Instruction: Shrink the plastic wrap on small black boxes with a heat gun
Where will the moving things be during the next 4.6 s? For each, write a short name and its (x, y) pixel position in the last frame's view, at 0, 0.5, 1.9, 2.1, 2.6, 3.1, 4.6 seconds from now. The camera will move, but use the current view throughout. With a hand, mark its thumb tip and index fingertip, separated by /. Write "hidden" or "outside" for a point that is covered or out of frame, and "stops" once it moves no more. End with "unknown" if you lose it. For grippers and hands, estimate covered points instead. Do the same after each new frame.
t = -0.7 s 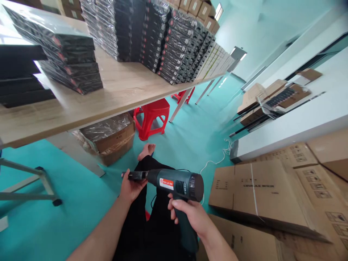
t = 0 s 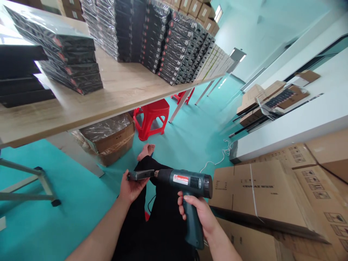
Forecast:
dark teal heat gun: (189, 186) (191, 185) (196, 193) (197, 186) (196, 177) (185, 201) (195, 180)
small black shrink-wrapped box: (141, 175) (139, 175) (147, 185) (148, 187) (148, 187) (144, 182) (145, 183)
left hand: (130, 170)/(140, 168) (133, 176)/(135, 168) (142, 180)/(142, 178) (143, 180)/(144, 178) (143, 179)/(145, 177) (140, 178)/(141, 175) (143, 172)/(154, 174)
right hand: (186, 195)/(180, 194) (186, 194)/(180, 192) (191, 207)/(183, 203) (193, 197)/(185, 194) (192, 190)/(185, 188) (187, 223)/(181, 220) (193, 188)/(186, 187)

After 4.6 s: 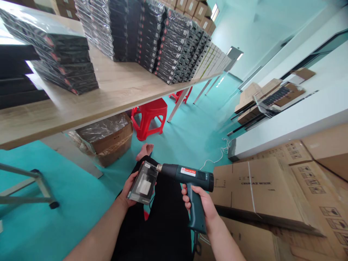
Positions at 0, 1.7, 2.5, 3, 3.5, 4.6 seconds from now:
dark teal heat gun: (193, 179) (184, 169) (185, 193) (177, 192) (183, 183) (192, 191)
small black shrink-wrapped box: (144, 183) (142, 182) (140, 177) stops
left hand: (141, 172)/(152, 174) (137, 173)/(145, 173) unknown
right hand: (192, 186)/(185, 186) (181, 183)/(176, 182) (183, 212)/(177, 209) (176, 206)/(170, 203) (177, 197)/(172, 194) (190, 202)/(183, 200)

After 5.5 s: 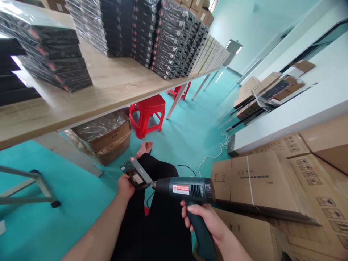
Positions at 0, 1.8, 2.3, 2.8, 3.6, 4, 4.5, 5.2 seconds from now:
dark teal heat gun: (190, 192) (183, 187) (187, 193) (194, 192) (196, 186) (185, 181) (190, 199) (205, 179)
small black shrink-wrapped box: (137, 174) hidden (139, 176) (145, 172) (151, 175) (141, 179) (136, 175) (153, 171)
right hand: (189, 206)/(182, 204) (183, 204)/(177, 202) (185, 210)/(179, 207) (194, 208)/(186, 205) (194, 200)/(188, 197) (184, 197)/(176, 193) (190, 217)/(183, 214) (202, 190)/(195, 187)

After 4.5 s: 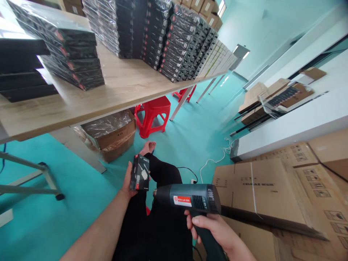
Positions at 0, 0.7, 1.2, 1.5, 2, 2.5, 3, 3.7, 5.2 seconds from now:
dark teal heat gun: (194, 200) (209, 181) (203, 179) (193, 181) (183, 183) (189, 185) (184, 181) (192, 181) (187, 178)
small black shrink-wrapped box: (140, 173) (156, 171) (157, 172) (152, 172) (147, 173) (152, 175) (147, 171) (155, 173) (150, 171)
left hand: (133, 164)/(146, 166) (146, 176)/(152, 168) (147, 177)/(153, 168) (147, 177)/(152, 169) (145, 176)/(151, 169) (146, 176)/(151, 169) (146, 175)/(150, 168) (146, 175)/(150, 168) (144, 175)/(147, 168)
right hand: (194, 218)/(186, 215) (206, 192)/(199, 189) (202, 190)/(195, 188) (191, 194)/(186, 191) (184, 196)/(178, 193) (182, 197)/(178, 195) (183, 195)/(178, 191) (187, 193)/(184, 192) (183, 190)/(178, 188)

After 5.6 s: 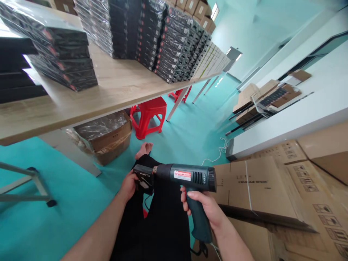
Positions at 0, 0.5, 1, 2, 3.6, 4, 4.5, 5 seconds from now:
dark teal heat gun: (191, 180) (179, 188) (181, 183) (179, 202) (179, 172) (184, 183) (169, 188) (178, 181)
small black shrink-wrapped box: (144, 178) (139, 179) (140, 180) (134, 176) hidden (136, 176) (134, 172) (135, 173)
left hand: (138, 179)/(139, 172) (134, 176)/(135, 173) (133, 175)/(135, 172) (127, 169)/(130, 171) unknown
right hand: (189, 192)/(182, 189) (176, 205)/(171, 203) (177, 196)/(172, 194) (176, 222)/(170, 217) (178, 186)/(174, 184) (180, 196)/(174, 195) (168, 201)/(163, 198) (171, 194)/(167, 191)

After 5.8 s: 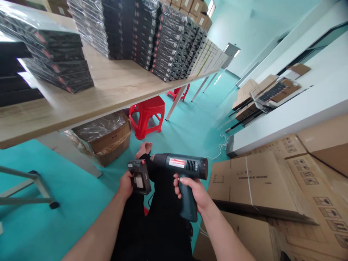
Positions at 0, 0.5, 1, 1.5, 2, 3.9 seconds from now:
dark teal heat gun: (185, 167) (173, 199) (178, 192) (171, 168) (176, 163) (187, 172)
small black shrink-wrapped box: (140, 176) (133, 176) (131, 173) (137, 183) (139, 180) (139, 175)
left hand: (134, 176)/(134, 170) (130, 171)/(135, 166) (123, 166)/(134, 166) (132, 169)/(141, 168) (132, 168)/(137, 167) (134, 176)/(134, 168)
right hand: (181, 179)/(175, 177) (177, 220)/(173, 220) (176, 213)/(172, 214) (172, 184)/(167, 182) (172, 176)/(169, 175) (183, 182)/(178, 181)

